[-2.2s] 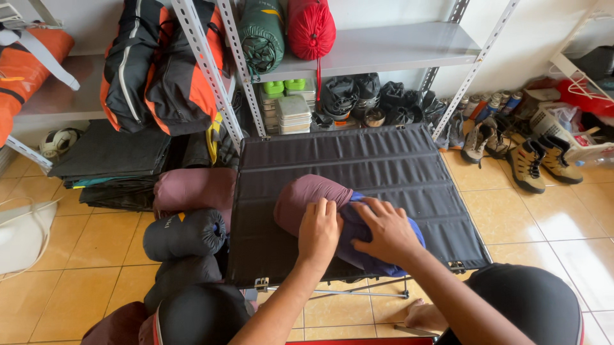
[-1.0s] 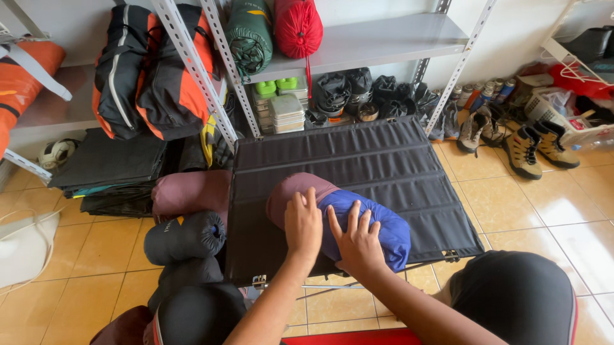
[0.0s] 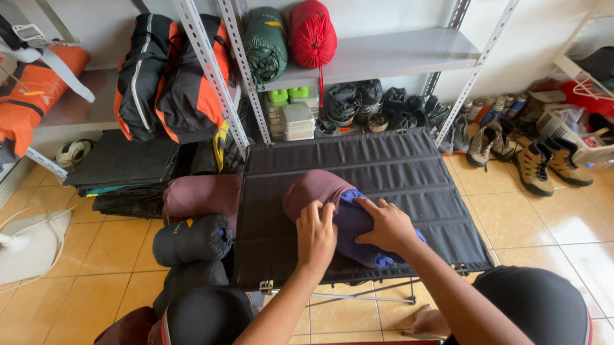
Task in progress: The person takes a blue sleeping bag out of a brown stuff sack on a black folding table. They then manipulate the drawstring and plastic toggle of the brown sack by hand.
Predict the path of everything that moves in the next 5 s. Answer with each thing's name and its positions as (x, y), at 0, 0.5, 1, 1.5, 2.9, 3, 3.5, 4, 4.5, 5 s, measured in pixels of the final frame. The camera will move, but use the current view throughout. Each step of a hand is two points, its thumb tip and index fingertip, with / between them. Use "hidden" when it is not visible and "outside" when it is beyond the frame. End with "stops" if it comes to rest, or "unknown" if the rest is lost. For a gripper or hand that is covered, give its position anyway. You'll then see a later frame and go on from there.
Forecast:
blue sleeping bag: (365, 232) (370, 244) (380, 233) (393, 215) (375, 214) (372, 222) (381, 234) (383, 221) (395, 227) (393, 217)
brown drawstring stuff sack: (315, 195) (323, 192) (327, 189) (333, 188) (321, 189) (321, 188) (332, 188) (315, 205) (325, 222) (320, 212)
left hand: (328, 224)/(332, 211) (325, 224)/(324, 216) (322, 216)/(319, 204) (345, 234)/(336, 233) (343, 232)/(303, 202) (340, 234)/(308, 197) (326, 224)/(319, 190) (324, 222)/(329, 199) (348, 236)/(319, 196) (343, 230)/(309, 196)
right hand: (358, 243)/(358, 198) (361, 236)/(368, 205) (381, 220)/(385, 199) (368, 254)/(372, 203) (367, 233)/(362, 186) (367, 229)/(363, 192) (388, 218)/(382, 193) (377, 235)/(367, 190) (370, 264)/(346, 204) (358, 238)/(347, 186)

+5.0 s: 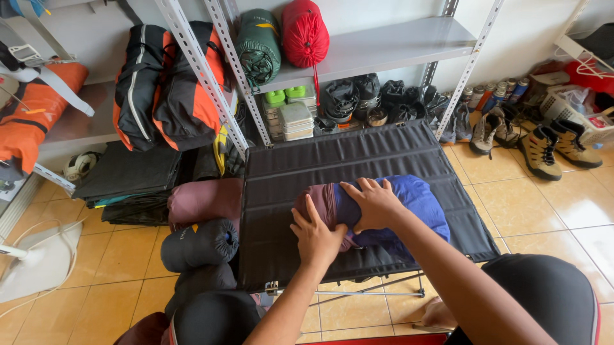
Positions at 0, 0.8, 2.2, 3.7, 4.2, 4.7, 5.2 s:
blue sleeping bag: (391, 213) (381, 211) (391, 228) (410, 204) (419, 182) (405, 181) (414, 170)
brown drawstring stuff sack: (319, 212) (313, 201) (319, 207) (316, 213) (324, 222) (320, 241) (328, 244)
left hand: (342, 229)/(307, 197) (330, 227)/(301, 192) (327, 216)/(315, 198) (284, 222)/(282, 225) (306, 221)/(301, 215) (323, 236)/(322, 211) (332, 240)/(333, 219)
right hand: (357, 236)/(344, 184) (340, 225)/(325, 194) (356, 260)/(326, 217) (396, 219)/(390, 171) (397, 211)/(391, 170) (398, 212)/(403, 182) (405, 201)/(424, 156)

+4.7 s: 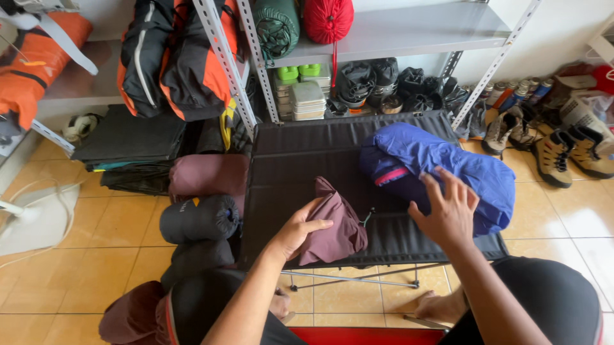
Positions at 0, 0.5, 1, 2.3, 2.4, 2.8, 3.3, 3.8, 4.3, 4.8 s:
blue sleeping bag: (436, 175) (445, 163) (380, 147) (393, 144) stops
brown drawstring stuff sack: (331, 228) (347, 233) (340, 230) (365, 236) (353, 226) (371, 224) (386, 216) (379, 223) (375, 224) (376, 230)
left hand: (335, 224)/(335, 197) (344, 228)/(345, 206) (348, 235)/(349, 211) (354, 219)/(355, 196) (322, 212)/(315, 194) (301, 209)/(284, 201) (324, 209)/(324, 207) (321, 232)/(323, 223) (318, 229)/(320, 221) (319, 216)/(325, 211)
right hand: (413, 205)/(424, 175) (418, 194)/(446, 149) (391, 173)/(379, 144) (377, 249)/(376, 237) (384, 230)/(382, 221) (409, 226)/(420, 209) (430, 203)/(436, 193) (422, 218)/(421, 207) (423, 216)/(422, 208) (411, 222)/(418, 195)

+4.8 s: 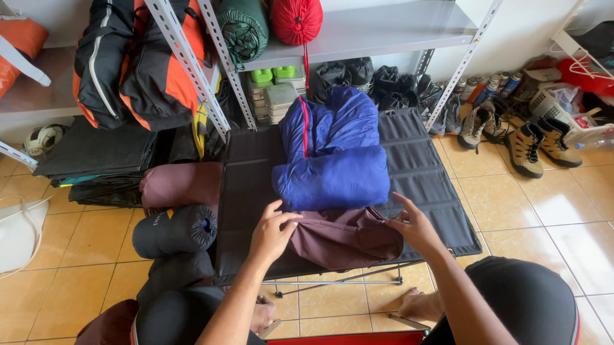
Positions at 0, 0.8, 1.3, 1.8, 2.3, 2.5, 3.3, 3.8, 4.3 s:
blue sleeping bag: (332, 157) (332, 157) (332, 157) (319, 157) (316, 153) (302, 150) (329, 156) (353, 170) (350, 169)
brown drawstring stuff sack: (345, 238) (352, 254) (344, 258) (330, 253) stops
left hand: (293, 223)/(300, 217) (297, 227)/(302, 221) (295, 233)/(302, 222) (295, 226)/(284, 198) (279, 201)/(261, 186) (279, 191)/(241, 192) (279, 200)/(254, 173) (268, 195)/(251, 175) (285, 232)/(271, 218)
right hand: (386, 224)/(392, 196) (402, 221)/(396, 207) (369, 209)/(393, 159) (343, 202)/(363, 172) (290, 200)/(317, 188) (275, 215)/(281, 197) (354, 189)/(355, 191) (366, 218)/(363, 198) (367, 242)/(369, 229)

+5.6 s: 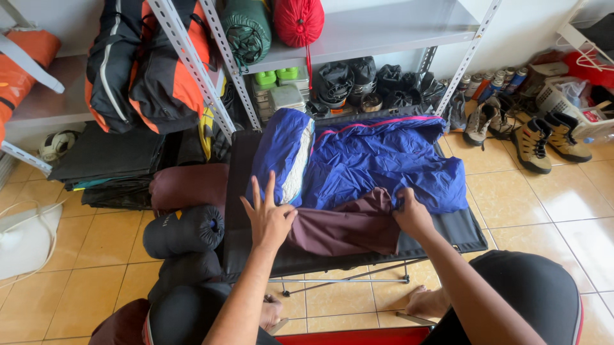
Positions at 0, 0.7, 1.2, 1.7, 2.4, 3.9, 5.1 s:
blue sleeping bag: (353, 165) (344, 143) (346, 156) stops
brown drawstring stuff sack: (343, 227) (336, 194) (336, 218) (343, 210) (351, 238) (354, 243) (347, 241)
left hand: (296, 213)/(293, 210) (288, 190)/(286, 188) (290, 214)/(289, 209) (283, 198)/(283, 196) (307, 251)/(295, 261) (297, 234)/(299, 227) (288, 222)/(295, 216)
right hand: (395, 213)/(400, 197) (383, 173)/(378, 153) (391, 211)/(379, 178) (404, 182)/(400, 170) (402, 227)/(408, 222) (386, 217)/(392, 215) (400, 206)/(400, 197)

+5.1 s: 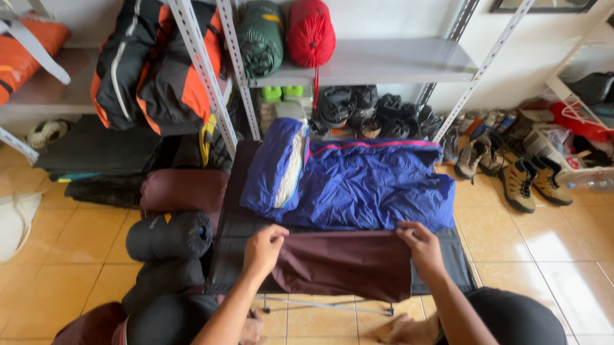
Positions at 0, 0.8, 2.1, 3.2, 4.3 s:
brown drawstring stuff sack: (343, 264) (345, 261) (336, 262) (321, 267) (324, 267)
left hand: (282, 237)/(289, 232) (277, 250)/(293, 237) (277, 246)/(271, 239) (338, 249)/(339, 245) (315, 236)/(316, 232)
right hand: (394, 232)/(395, 223) (387, 247)/(384, 240) (387, 254)/(395, 253) (348, 261)/(337, 249) (352, 252)/(354, 250)

